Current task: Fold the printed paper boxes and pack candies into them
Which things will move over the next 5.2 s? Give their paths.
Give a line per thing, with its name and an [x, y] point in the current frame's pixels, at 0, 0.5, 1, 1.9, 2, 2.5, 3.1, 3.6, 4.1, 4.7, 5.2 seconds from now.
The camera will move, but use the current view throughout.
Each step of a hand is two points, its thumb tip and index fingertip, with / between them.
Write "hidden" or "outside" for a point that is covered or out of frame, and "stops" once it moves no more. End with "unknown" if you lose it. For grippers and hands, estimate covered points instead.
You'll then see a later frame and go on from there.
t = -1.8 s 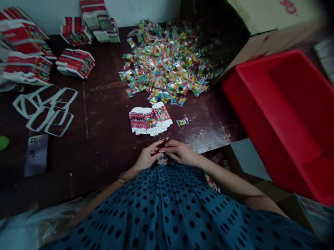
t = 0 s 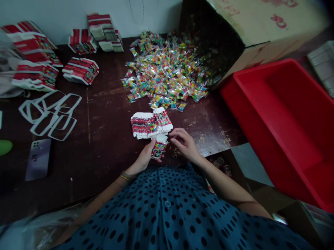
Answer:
small printed paper box: [163, 119] [163, 119] [163, 119] [163, 119] [163, 119] [163, 121] [163, 123] [157, 145] [158, 162] [162, 163] [158, 165]
left hand: [157, 140]/[164, 144] [161, 144]/[167, 140] [168, 152]/[172, 148] [162, 146]/[165, 145] [164, 145]/[166, 144] [165, 147]/[167, 147] [164, 141]/[165, 137] [165, 147]/[167, 141] [169, 162]/[168, 157] [164, 158]/[166, 154] [159, 161]/[162, 148]
right hand: [170, 142]/[167, 139] [165, 142]/[160, 138] [169, 149]/[164, 144] [164, 123]/[168, 118] [165, 125]/[169, 119] [173, 128]/[169, 121] [169, 131]/[169, 121] [163, 155]/[159, 149] [163, 155]/[166, 155] [167, 151]/[168, 153] [158, 155]/[159, 159]

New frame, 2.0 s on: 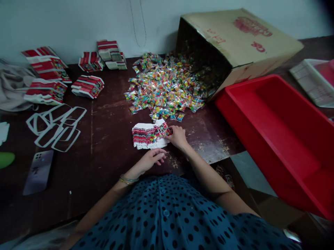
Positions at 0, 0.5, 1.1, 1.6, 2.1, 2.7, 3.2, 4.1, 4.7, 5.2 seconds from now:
small printed paper box: [163, 130] [164, 132] [164, 134] [159, 155] [160, 172] [164, 173] [160, 175] [154, 174] [155, 157] [152, 157]
clear packet of colorful candies: [152, 138] [152, 138] [152, 138] [152, 138] [152, 138] [152, 138] [152, 138] [153, 140] [158, 147] hidden
left hand: [165, 155]/[167, 154] [166, 157]/[168, 157] [165, 151]/[166, 147] [166, 157]/[168, 151] [170, 172]/[169, 167] [165, 168]/[167, 164] [161, 171]/[163, 158] [152, 178]/[158, 167] [159, 164]/[160, 154] [151, 148]/[159, 153]
right hand: [166, 135]/[169, 129] [173, 138]/[169, 131] [169, 141]/[169, 132] [164, 165]/[161, 159] [165, 165]/[167, 165] [169, 161]/[169, 164] [159, 165]/[160, 170] [154, 147]/[151, 139] [160, 149]/[159, 145] [160, 149]/[159, 147]

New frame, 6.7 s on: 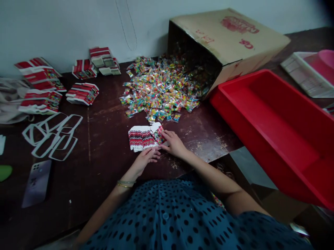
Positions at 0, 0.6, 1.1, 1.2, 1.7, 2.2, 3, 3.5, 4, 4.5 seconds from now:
small printed paper box: [159, 135] [156, 156] [158, 162] [160, 161] [166, 172] [161, 176] [154, 174] [157, 155] [162, 159] [161, 158]
clear packet of colorful candies: hidden hidden hidden hidden [175, 118] [175, 118] [174, 118] [159, 149] hidden hidden
left hand: [155, 151]/[159, 150] [164, 154]/[163, 149] [165, 158]/[163, 158] [163, 157]/[160, 153] [163, 166]/[164, 163] [161, 174]/[167, 166] [157, 175]/[160, 160] [158, 157]/[159, 151] [166, 167]/[167, 159] [159, 156]/[165, 155]
right hand: [165, 147]/[162, 139] [158, 156]/[154, 151] [161, 155]/[163, 155] [163, 155]/[163, 152] [165, 169]/[165, 168] [160, 169]/[156, 168] [169, 133]/[166, 128] [168, 150]/[166, 149] [168, 155]/[167, 155] [166, 157]/[162, 153]

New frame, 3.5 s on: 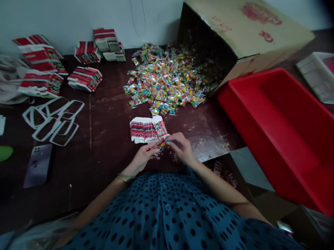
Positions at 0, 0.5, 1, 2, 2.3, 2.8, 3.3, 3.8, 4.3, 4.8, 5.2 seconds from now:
small printed paper box: [160, 128] [160, 128] [160, 128] [160, 128] [161, 129] [151, 139] [151, 144] [155, 154] [164, 162] [158, 167] [159, 166]
left hand: [160, 149]/[161, 143] [167, 159]/[169, 152] [161, 148]/[167, 148] [161, 149]/[164, 146] [157, 148]/[159, 148] [154, 144]/[159, 141] [155, 155]/[158, 150] [162, 152]/[160, 151] [164, 162]/[165, 151] [155, 158]/[154, 147] [155, 161]/[158, 149]
right hand: [170, 143]/[168, 141] [170, 148]/[169, 148] [169, 150]/[164, 145] [182, 154]/[177, 148] [166, 136]/[161, 133] [159, 144]/[156, 142] [158, 145]/[156, 138] [160, 148]/[157, 144] [169, 153]/[167, 151] [157, 159]/[155, 158] [155, 157]/[153, 159]

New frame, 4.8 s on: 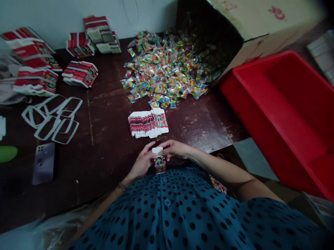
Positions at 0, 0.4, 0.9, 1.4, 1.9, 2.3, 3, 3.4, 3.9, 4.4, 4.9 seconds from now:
small printed paper box: [160, 162] [161, 160] [155, 162] [162, 141] [161, 143] [164, 142] [162, 144] hidden hidden hidden hidden
small printed paper box: [161, 121] [161, 121] [161, 121] [161, 121] [161, 121] [161, 121] [161, 121] [161, 121] [156, 139] [160, 145] [165, 150]
clear packet of colorful candies: hidden hidden [166, 103] [170, 132] hidden hidden hidden hidden hidden hidden hidden
clear packet of colorful candies: hidden hidden [172, 102] [173, 120] stops
left hand: [156, 153]/[155, 142] [157, 156]/[159, 144] [152, 166]/[159, 153] [167, 145]/[166, 135] [159, 134]/[168, 141] [162, 138]/[168, 136] [164, 141]/[168, 137] [163, 139]/[165, 141] [162, 142]/[163, 140] [168, 148]/[167, 146] [165, 149]/[161, 139]
right hand: [159, 154]/[156, 152] [156, 151]/[155, 153] [170, 113]/[167, 106] [175, 128]/[173, 125] [170, 133]/[169, 133] [170, 138]/[165, 134] [166, 138]/[160, 134] [175, 142]/[171, 133] [161, 143]/[157, 138] [160, 143]/[162, 142] [170, 141]/[167, 142]

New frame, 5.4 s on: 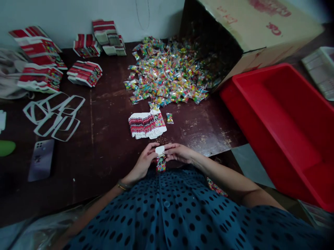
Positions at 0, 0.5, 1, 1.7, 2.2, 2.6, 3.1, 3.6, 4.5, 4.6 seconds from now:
small printed paper box: [161, 160] [161, 161] [156, 161] [162, 146] [162, 144] [159, 148] [159, 145] hidden hidden hidden
small printed paper box: [159, 122] [159, 122] [159, 122] [159, 122] [159, 122] [159, 122] [159, 122] [159, 122] [161, 154] [158, 147]
clear packet of colorful candies: [170, 118] [170, 118] [169, 116] [166, 138] hidden hidden hidden hidden hidden hidden
left hand: [160, 155]/[161, 146] [159, 153]/[164, 148] [157, 159]/[159, 144] [166, 153]/[166, 143] [162, 141]/[166, 140] [161, 143]/[166, 142] [162, 143]/[165, 138] [157, 140]/[161, 139] [167, 153]/[165, 151] [167, 150]/[162, 150]
right hand: [164, 153]/[162, 150] [159, 152]/[157, 152] [166, 133]/[162, 129] [168, 135]/[168, 134] [170, 137]/[166, 132] [163, 143]/[159, 143] [164, 141]/[158, 137] [169, 134]/[164, 125] [160, 150]/[162, 150] [160, 146]/[161, 146]

